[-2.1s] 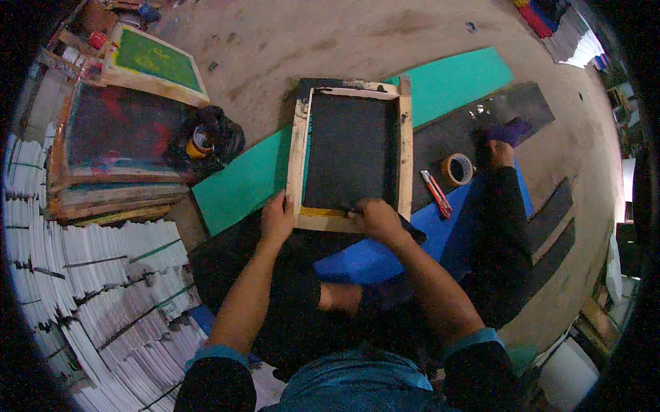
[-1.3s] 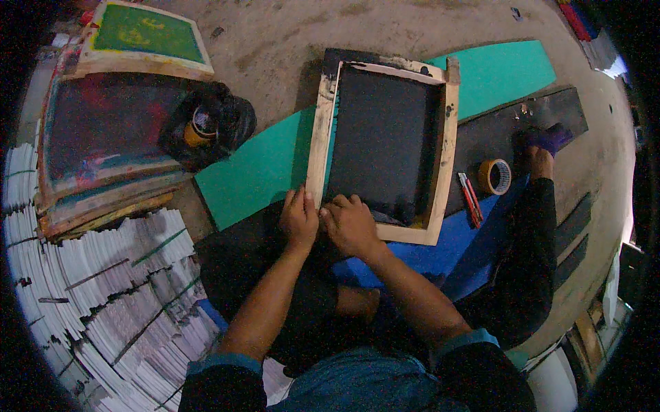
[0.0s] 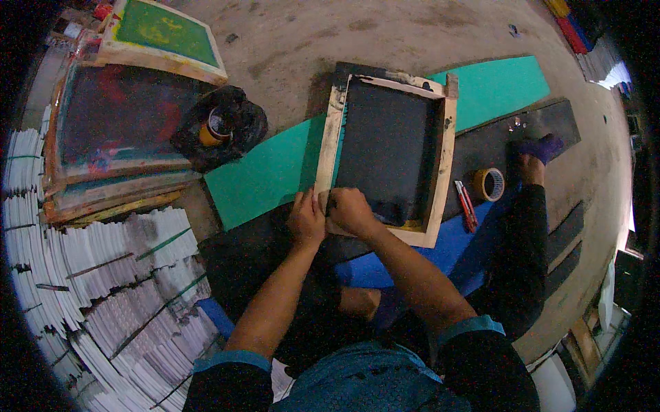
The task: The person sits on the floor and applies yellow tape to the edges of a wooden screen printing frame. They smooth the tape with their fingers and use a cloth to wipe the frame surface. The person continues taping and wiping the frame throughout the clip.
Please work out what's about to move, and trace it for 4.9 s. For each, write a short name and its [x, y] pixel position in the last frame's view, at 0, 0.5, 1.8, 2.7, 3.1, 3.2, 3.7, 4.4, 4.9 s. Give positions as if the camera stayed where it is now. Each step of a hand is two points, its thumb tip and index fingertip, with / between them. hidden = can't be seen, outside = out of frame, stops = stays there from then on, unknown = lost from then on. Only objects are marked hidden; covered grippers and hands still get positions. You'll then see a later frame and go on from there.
dark cloth rag: [388, 211] [397, 211] [389, 207] [412, 205] [393, 202] [396, 198] [405, 203] [402, 196] [390, 141]
right hand: [335, 209]/[334, 206] [337, 209]/[340, 205] [343, 232]/[347, 220] [382, 246]/[398, 217] [328, 233]/[340, 215] [339, 233]/[352, 216] [347, 236]/[361, 220] [394, 230]/[394, 224] [401, 141]/[403, 126]

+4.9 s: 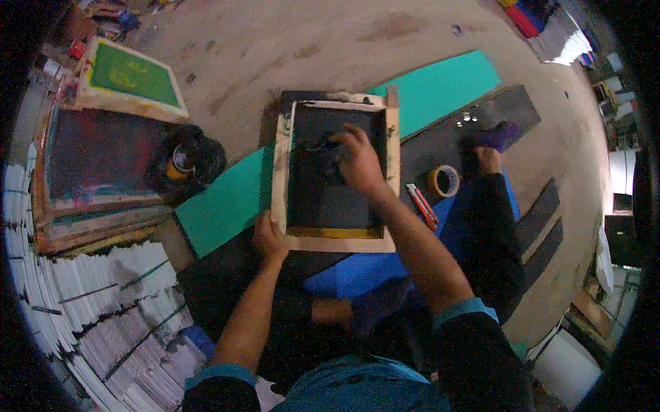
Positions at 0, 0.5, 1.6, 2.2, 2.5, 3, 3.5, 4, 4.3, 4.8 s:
roll of yellow tape: [444, 180] [441, 178] [399, 229] [396, 238] [393, 259] [387, 268] [395, 249] [400, 250] [412, 259] [414, 255]
strip of yellow tape: hidden hidden hidden hidden hidden hidden [360, 230] [345, 235] [346, 247] [347, 248]
left hand: [273, 220]/[267, 211] [271, 203]/[265, 196] [380, 202]/[376, 188] [375, 196]/[382, 204] [372, 222]/[366, 204] [373, 246]/[367, 232] [356, 230]/[345, 226] [307, 231]/[304, 231] [295, 246]/[288, 246] [294, 251]/[287, 251]
right hand: [341, 154]/[340, 140] [431, 189]/[436, 184] [414, 236]/[416, 215] [416, 235]/[420, 232] [394, 237]/[401, 234] [378, 240]/[387, 224] [382, 244]/[391, 223] [393, 247]/[388, 225] [401, 262]/[403, 239] [402, 264]/[409, 243]

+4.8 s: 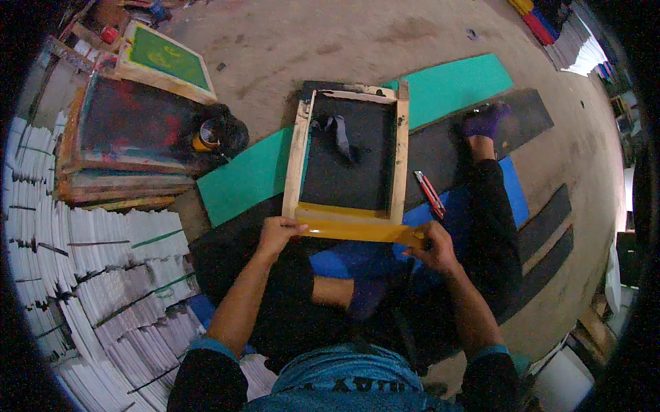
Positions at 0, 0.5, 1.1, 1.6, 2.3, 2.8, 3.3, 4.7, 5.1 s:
red utility knife: [430, 195] [430, 195] [430, 195] [430, 195] [430, 195] [421, 182] [405, 219] [391, 240] [418, 215]
strip of yellow tape: [356, 230] [354, 224] [351, 223] [351, 220] [345, 218] [346, 215] [346, 215] [346, 218] [344, 212]
left hand: [305, 228]/[299, 228] [302, 219]/[296, 222] [301, 216]/[295, 215] [301, 213]/[296, 211] [300, 213]/[295, 212] [301, 210]/[295, 209] [302, 208]/[296, 208] stops
right hand: [408, 252]/[416, 231] [412, 242]/[411, 229] [414, 239]/[409, 228] [411, 236]/[404, 227] [382, 238]/[390, 215] [425, 189]/[435, 184] [404, 228]/[412, 213] [387, 253]/[394, 236] [408, 223]/[420, 215]

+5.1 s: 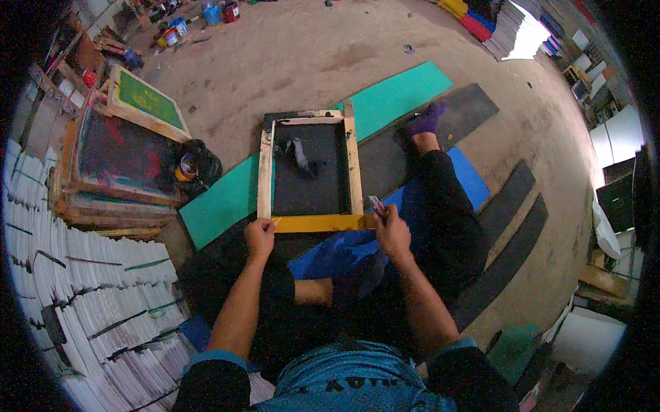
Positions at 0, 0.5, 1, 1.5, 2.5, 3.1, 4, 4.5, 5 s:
roll of yellow tape: [374, 221] [383, 210] [398, 167] stops
red utility knife: [378, 208] [393, 204] [389, 183] [394, 189] stops
left hand: [275, 222]/[270, 222] [269, 224]/[263, 224] [274, 221]/[269, 220] [283, 214]/[278, 212] [271, 210]/[266, 208] [273, 215]/[268, 212] [271, 216]/[269, 212] [273, 222]/[273, 220] [274, 230]/[275, 227]
right hand: [373, 219]/[382, 211] [386, 216]/[397, 210] [389, 183]/[404, 172] [350, 217]/[353, 210] [359, 207]/[360, 208] [360, 213]/[362, 213] [359, 215]/[359, 212] [362, 227]/[361, 225] [363, 233]/[361, 231]

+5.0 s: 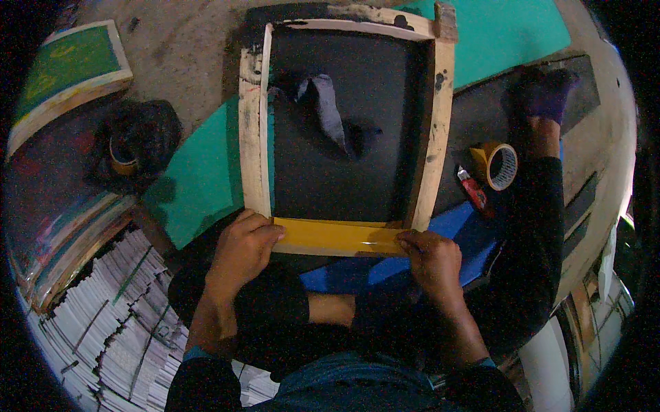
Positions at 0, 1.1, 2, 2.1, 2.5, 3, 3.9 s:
strip of yellow tape: [339, 237] [338, 240] [338, 265] [337, 272] [337, 329] [335, 315] [335, 326]
left hand: [277, 236]/[278, 230] [273, 239]/[278, 232] [278, 241]/[277, 233] [281, 240]/[277, 229] [296, 247]/[303, 218] [287, 227]/[284, 204] [269, 213]/[274, 207]
right hand: [410, 245]/[408, 238] [412, 246]/[407, 237] [409, 245]/[408, 238] [407, 243]/[409, 235] [388, 234]/[388, 211] [389, 213]/[389, 199] [403, 210]/[397, 198]

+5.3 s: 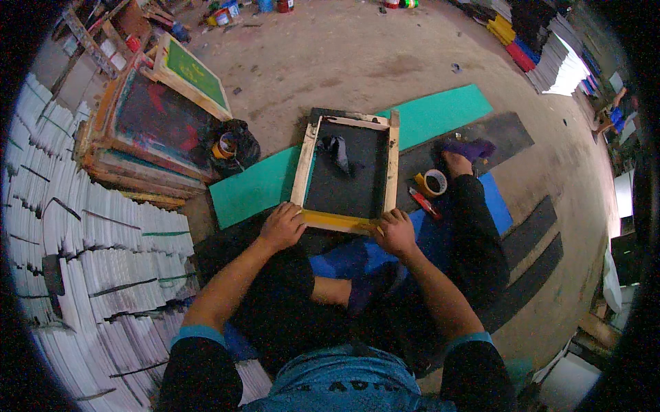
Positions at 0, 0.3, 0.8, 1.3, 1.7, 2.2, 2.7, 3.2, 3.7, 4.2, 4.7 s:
dark cloth rag: [340, 154] [340, 154] [325, 193] [316, 191] [320, 192] [362, 207] [354, 199] [320, 193] [336, 201] [344, 198] [318, 190]
strip of yellow tape: [337, 221] [333, 198] stops
left hand: [305, 224]/[302, 212] [307, 215]/[290, 194] [304, 221]/[294, 199] [301, 220]/[294, 202] [302, 221]/[295, 203] [300, 222]/[292, 203] stops
right hand: [375, 226]/[380, 218] [348, 172]/[358, 169] [334, 222]/[334, 218] [310, 228]/[312, 223] [311, 229]/[313, 226] [383, 235]/[381, 230] [364, 234]/[364, 228] [319, 231]/[322, 227] [353, 236]/[349, 228] [349, 233]/[347, 229] [307, 226]/[307, 225]

